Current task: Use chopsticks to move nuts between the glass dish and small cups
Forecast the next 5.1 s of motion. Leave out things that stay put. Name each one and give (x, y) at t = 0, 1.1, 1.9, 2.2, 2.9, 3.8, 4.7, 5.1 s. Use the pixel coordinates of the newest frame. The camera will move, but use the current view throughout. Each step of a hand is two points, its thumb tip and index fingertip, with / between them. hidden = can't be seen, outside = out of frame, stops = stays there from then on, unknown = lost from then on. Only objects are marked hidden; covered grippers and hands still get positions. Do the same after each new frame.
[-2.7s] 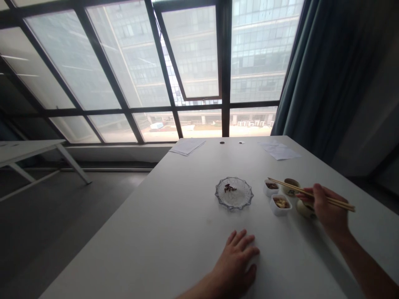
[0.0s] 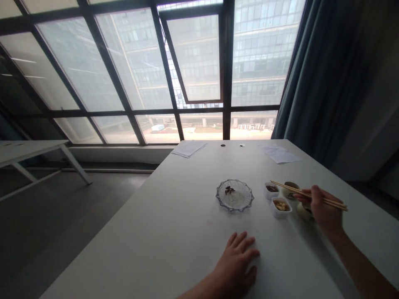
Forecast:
pair of wooden chopsticks: (308, 195) (255, 194) (309, 197) (307, 194) (251, 193) (313, 199) (247, 193) (266, 193)
right hand: (310, 184)/(303, 191) (252, 187)/(250, 193) (309, 187)/(303, 193) (305, 185)/(299, 189) (248, 190)/(247, 196) (312, 190)/(307, 194) (243, 189)/(242, 196) (264, 187)/(260, 190)

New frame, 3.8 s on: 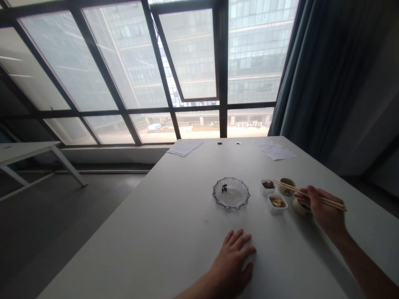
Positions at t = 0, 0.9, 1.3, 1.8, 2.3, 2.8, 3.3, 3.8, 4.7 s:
pair of wooden chopsticks: (307, 195) (243, 191) (262, 191) (307, 195) (258, 194) (248, 190) (250, 193) (253, 194) (301, 193)
right hand: (306, 186)/(302, 190) (239, 187)/(238, 195) (259, 185)/(256, 188) (303, 186)/(299, 190) (255, 191)/(253, 196) (245, 185)/(244, 191) (248, 187)/(247, 191) (250, 187)/(249, 192) (298, 182)/(295, 188)

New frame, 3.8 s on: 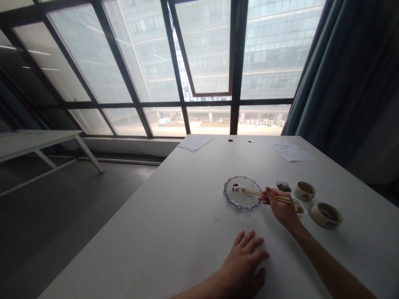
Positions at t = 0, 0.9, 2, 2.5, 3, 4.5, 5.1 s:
pair of wooden chopsticks: (267, 195) (326, 199) (262, 193) (333, 202) (300, 199) (325, 198) (261, 189)
right hand: (264, 188)/(262, 193) (322, 187)/(316, 193) (264, 183)/(260, 191) (333, 190)/(321, 195) (297, 190)/(290, 195) (321, 187)/(314, 193) (257, 185)/(255, 191)

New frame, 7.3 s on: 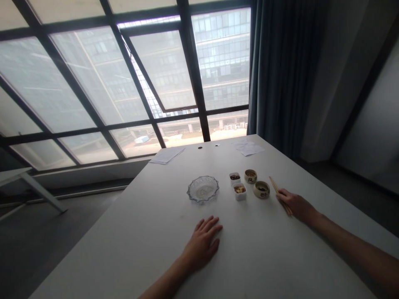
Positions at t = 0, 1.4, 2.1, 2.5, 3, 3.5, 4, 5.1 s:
left hand: (215, 241)/(223, 227) (218, 236)/(224, 225) (218, 240)/(224, 223) (216, 248)/(223, 227) (217, 244)/(224, 227) (215, 250)/(223, 229) (214, 254)/(222, 234) (214, 245)/(221, 227)
right hand: (283, 200)/(277, 200) (273, 166)/(275, 159) (228, 239)/(221, 233) (233, 243)/(223, 234) (233, 232)/(225, 227) (236, 239)/(228, 232) (240, 235)/(231, 232) (242, 223)/(237, 225)

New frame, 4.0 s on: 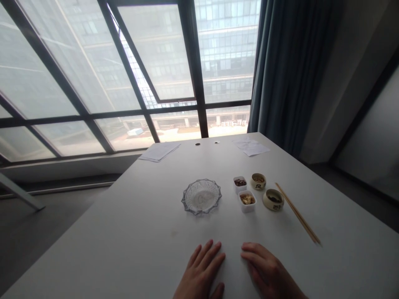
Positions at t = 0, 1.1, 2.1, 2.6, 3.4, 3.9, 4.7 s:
pair of wooden chopsticks: (297, 213) (297, 213) (288, 203) (293, 203) (301, 212) (302, 216) (373, 197)
left hand: (214, 284)/(226, 256) (215, 273)/(224, 248) (240, 238)/(234, 205) (250, 220)/(239, 194) (249, 212)/(242, 192) stops
right hand: (250, 263)/(238, 258) (253, 245)/(246, 247) (294, 216)/(289, 205) (300, 214)/(290, 210) (293, 215)/(292, 221) (304, 221)/(300, 225) (353, 197)/(345, 198)

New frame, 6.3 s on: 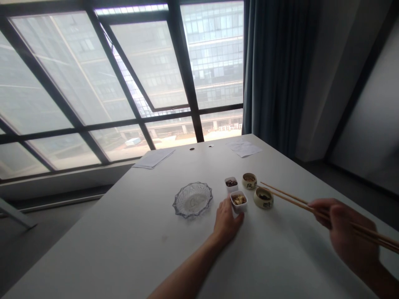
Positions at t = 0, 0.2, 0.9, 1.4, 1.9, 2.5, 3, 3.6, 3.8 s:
pair of wooden chopsticks: (325, 216) (316, 213) (304, 211) (290, 216) (287, 221) (301, 210) (302, 207) (293, 210) (285, 212)
small white square plastic cup: (239, 202) (238, 203) (237, 200) (190, 196) (184, 193) (240, 201) stops
small white square plastic cup: (231, 184) (231, 184) (231, 184) (231, 184) (231, 184) (231, 184) (231, 185) (192, 181) (187, 193)
left hand: (241, 216)/(235, 196) (242, 213)/(234, 194) (240, 209)/(235, 194) (188, 201)/(195, 187) (182, 194)/(196, 189) (241, 211)/(240, 197) (232, 178)/(230, 173) (188, 188)/(198, 177) (183, 193)/(194, 196)
right hand: (330, 206)/(310, 209) (309, 203)/(305, 211) (317, 199)/(299, 207) (301, 204)/(288, 212) (296, 207)/(286, 216) (314, 198)/(305, 206) (317, 196)/(306, 204) (306, 199)/(299, 206) (293, 198)/(285, 207)

